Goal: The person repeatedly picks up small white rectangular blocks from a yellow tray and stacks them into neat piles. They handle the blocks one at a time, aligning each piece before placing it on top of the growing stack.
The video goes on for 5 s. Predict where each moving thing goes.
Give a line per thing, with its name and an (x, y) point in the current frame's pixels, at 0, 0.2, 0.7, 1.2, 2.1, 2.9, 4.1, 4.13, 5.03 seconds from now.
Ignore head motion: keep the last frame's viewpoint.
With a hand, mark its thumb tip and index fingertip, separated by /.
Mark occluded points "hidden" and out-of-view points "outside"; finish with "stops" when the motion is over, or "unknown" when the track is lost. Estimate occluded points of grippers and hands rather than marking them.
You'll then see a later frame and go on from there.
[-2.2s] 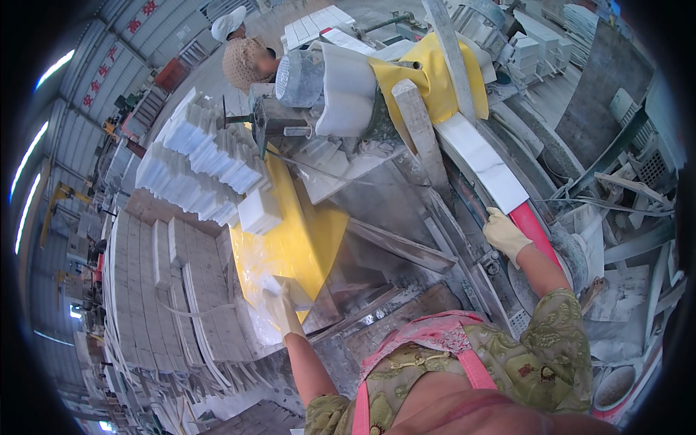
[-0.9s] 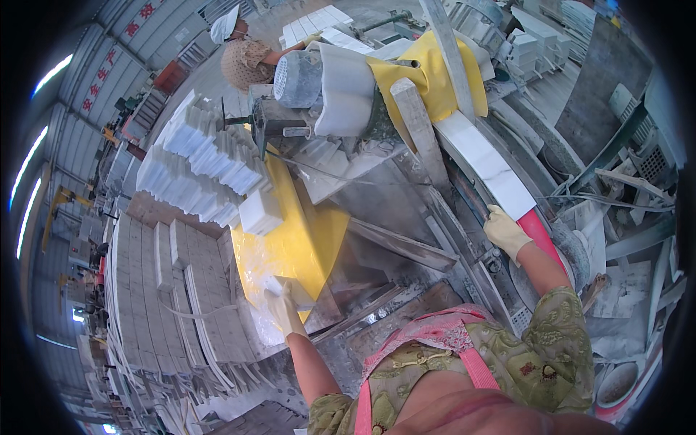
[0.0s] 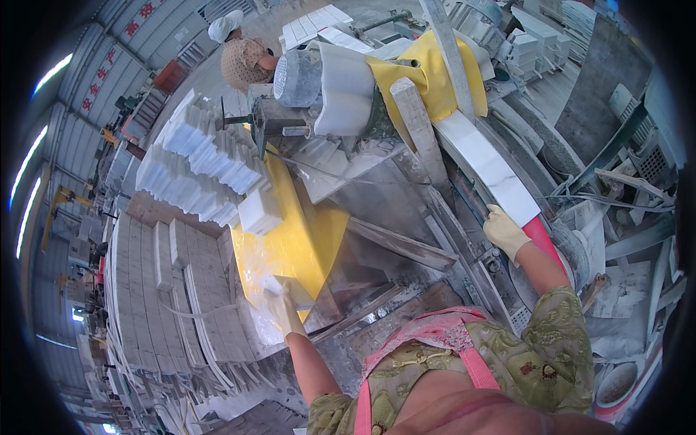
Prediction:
white marble tile: (515, 202) (515, 202) (515, 202) (515, 202) (511, 222) (464, 206) hidden hidden hidden
right hand: (492, 230)/(493, 230) (492, 230)/(493, 230) (494, 231)/(494, 229) (489, 224)/(491, 221) (526, 229)/(530, 204) (520, 208)/(513, 178) (371, 256)/(362, 239) (393, 238)/(384, 222) (505, 209)/(496, 175)

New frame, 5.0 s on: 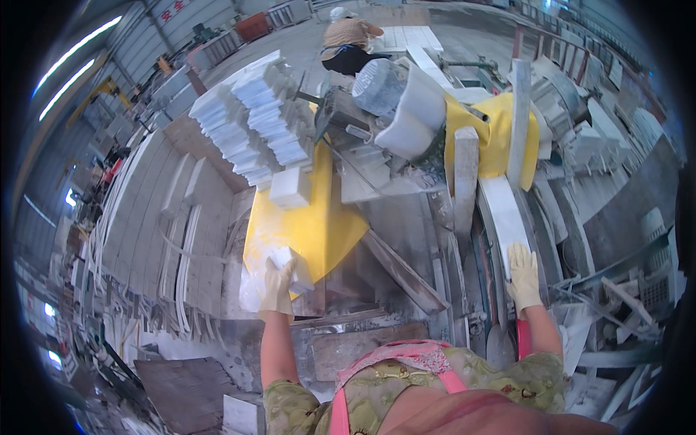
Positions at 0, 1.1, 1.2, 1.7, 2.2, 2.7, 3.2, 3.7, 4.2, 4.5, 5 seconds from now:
white marble tile: (514, 250) (504, 223) (502, 220) (514, 237) (513, 243) (505, 224) (303, 252) (297, 268) hidden hidden hidden
left hand: (294, 259)/(274, 255) (300, 267)/(274, 263) (300, 265)/(277, 263) (291, 258)/(274, 252) (292, 257)/(275, 252) (297, 259)/(280, 255) (299, 255)/(287, 255) (301, 249)/(275, 246) (301, 254)/(263, 245) (295, 256)/(259, 248) (292, 262)/(258, 252)
right hand: (509, 281)/(513, 246) (496, 248)/(504, 220) (496, 240)/(504, 215) (520, 225)/(524, 207) (507, 271)/(512, 235) (510, 234)/(520, 234) (308, 243)/(315, 240) (297, 271)/(302, 247) (479, 227)/(481, 221) (499, 215)/(510, 205) (482, 202)/(494, 184)

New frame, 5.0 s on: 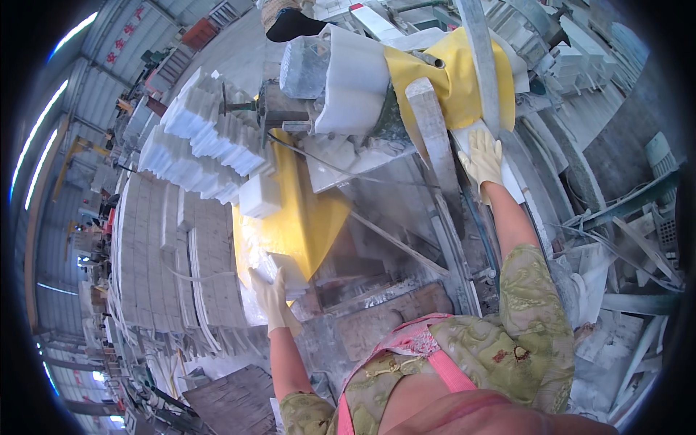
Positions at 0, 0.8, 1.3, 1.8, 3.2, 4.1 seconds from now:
white marble tile: (495, 174) (511, 225) (512, 223) (509, 212) (281, 265) hidden
left hand: (281, 269)/(248, 268) (285, 263)/(251, 263) (281, 259)/(248, 259) (280, 259)/(248, 260) (280, 259)/(258, 259) (298, 259)/(270, 273)
right hand: (463, 153)/(472, 131) (514, 231)/(517, 198) (523, 250)/(520, 226) (516, 229)/(509, 200) (289, 280)/(291, 255) (298, 288)/(297, 260)

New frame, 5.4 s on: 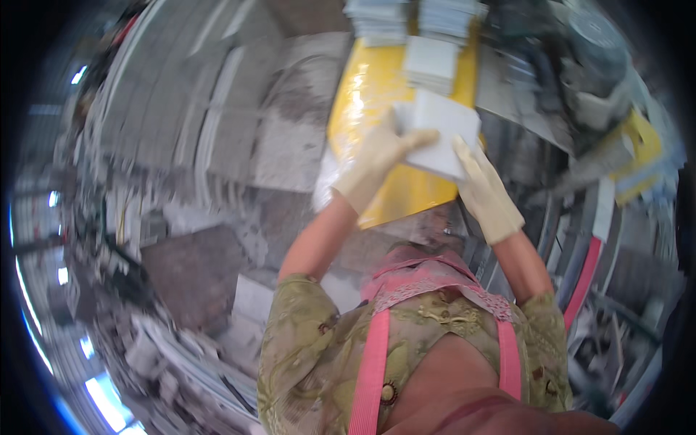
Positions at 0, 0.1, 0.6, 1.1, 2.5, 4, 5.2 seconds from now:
stack of white marble tiles: (438, 133) (449, 96) (431, 38) (430, 39) (439, 33) (432, 31) (433, 66)
white marble tile with gray veins: hidden hidden hidden hidden (596, 247) (596, 247) (599, 279)
left hand: (432, 134)/(409, 118) (439, 92)/(421, 78) (423, 28)/(416, 32) (403, 13)/(413, 29) (438, 43)/(410, 13) (429, 42)/(404, 20) (528, 232)/(527, 213)
right hand: (451, 162)/(458, 129) (467, 110)/(462, 97) (436, 29)/(442, 38) (447, 31)/(431, 39) (463, 43)/(468, 31) (451, 64)/(463, 40) (573, 262)/(586, 247)

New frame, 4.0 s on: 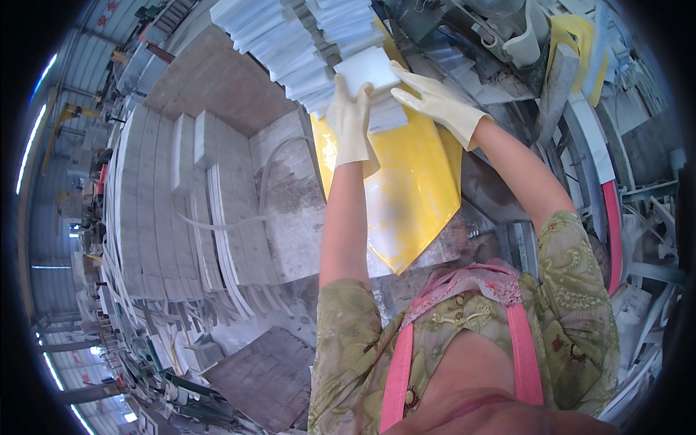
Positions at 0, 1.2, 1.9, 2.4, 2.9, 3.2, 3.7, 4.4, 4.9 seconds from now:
stack of white marble tiles: (365, 75) (383, 105) stops
white marble tile with gray veins: (604, 169) (620, 184) (611, 209) (403, 405) outside outside outside outside outside
left hand: (369, 87)/(339, 78) (539, 192)/(529, 176) (546, 190)/(534, 172) (374, 369)/(365, 357) (377, 389)/(367, 373) (368, 433)/(362, 425) outside outside outside/(369, 423)
right hand: (395, 95)/(393, 67) (592, 187)/(595, 166) (539, 196)/(530, 179) (354, 344)/(338, 338) (334, 400)/(332, 398) (331, 377)/(320, 373) (377, 322)/(378, 318) (365, 358)/(371, 349) (374, 429)/(382, 419)

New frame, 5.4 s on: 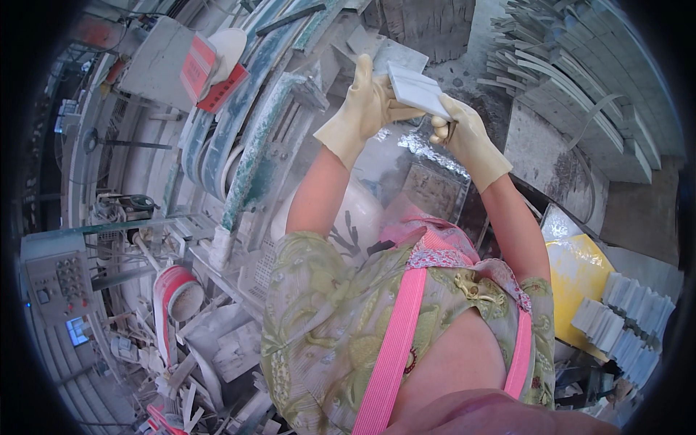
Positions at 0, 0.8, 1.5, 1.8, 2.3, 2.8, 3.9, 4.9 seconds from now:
white marble tile with gray veins: (419, 91) (430, 106) (401, 73) (395, 79) (438, 91) (526, 220) (557, 258) (558, 273)
white marble tile: hidden hidden hidden hidden hidden hidden (399, 425) (476, 401)
left hand: (365, 53)/(414, 75) (405, 34)/(398, 14) (402, 113)/(408, 109) (393, 114)/(399, 110) (404, 97)/(429, 102) (531, 211)/(534, 206) (565, 272)/(564, 261) (564, 280)/(560, 274)
right hand: (443, 93)/(428, 100) (463, 101)/(443, 104) (436, 78)/(420, 82) (428, 76)/(410, 82) (470, 99)/(453, 102) (525, 287)/(530, 276) (387, 406)/(396, 421) (476, 406)/(480, 400)

